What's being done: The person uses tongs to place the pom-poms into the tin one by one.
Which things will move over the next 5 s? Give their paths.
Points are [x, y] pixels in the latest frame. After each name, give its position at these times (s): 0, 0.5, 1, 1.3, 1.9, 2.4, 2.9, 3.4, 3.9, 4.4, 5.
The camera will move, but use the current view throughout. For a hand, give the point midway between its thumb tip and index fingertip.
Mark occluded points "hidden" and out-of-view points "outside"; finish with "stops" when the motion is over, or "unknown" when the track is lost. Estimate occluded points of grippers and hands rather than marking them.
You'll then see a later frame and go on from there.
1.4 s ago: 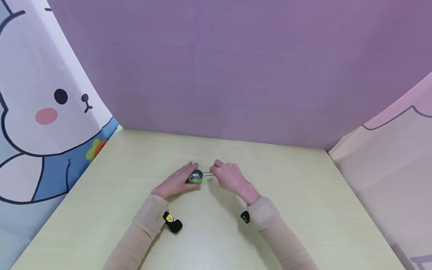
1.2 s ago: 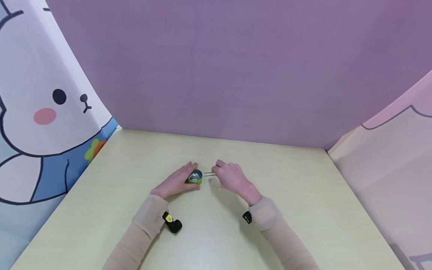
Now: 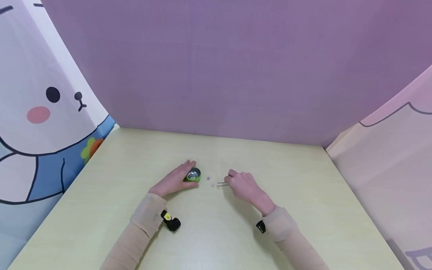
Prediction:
small metal tongs: [223, 184] [223, 186] [223, 186] [223, 185] [219, 180] [212, 174] [205, 172] [204, 172] [204, 172] [206, 172] [210, 174]
yellow pom-pom: [218, 187] [218, 187] [218, 187] [218, 186] [213, 181] [207, 175] [199, 173] [197, 172] [196, 173] hidden hidden
right hand: [228, 182] [228, 184] [228, 184] [228, 183] [223, 178] [216, 173] [210, 171] [206, 173] [207, 175] [209, 176] [216, 173]

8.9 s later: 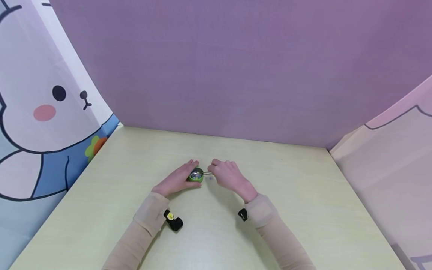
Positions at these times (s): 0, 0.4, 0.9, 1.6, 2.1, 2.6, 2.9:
small metal tongs: [207, 173] [209, 173] [214, 175] [216, 178] [216, 178] [217, 176] [216, 174]
right hand: [211, 173] [214, 172] [218, 175] [220, 177] [220, 178] [221, 175] [220, 173]

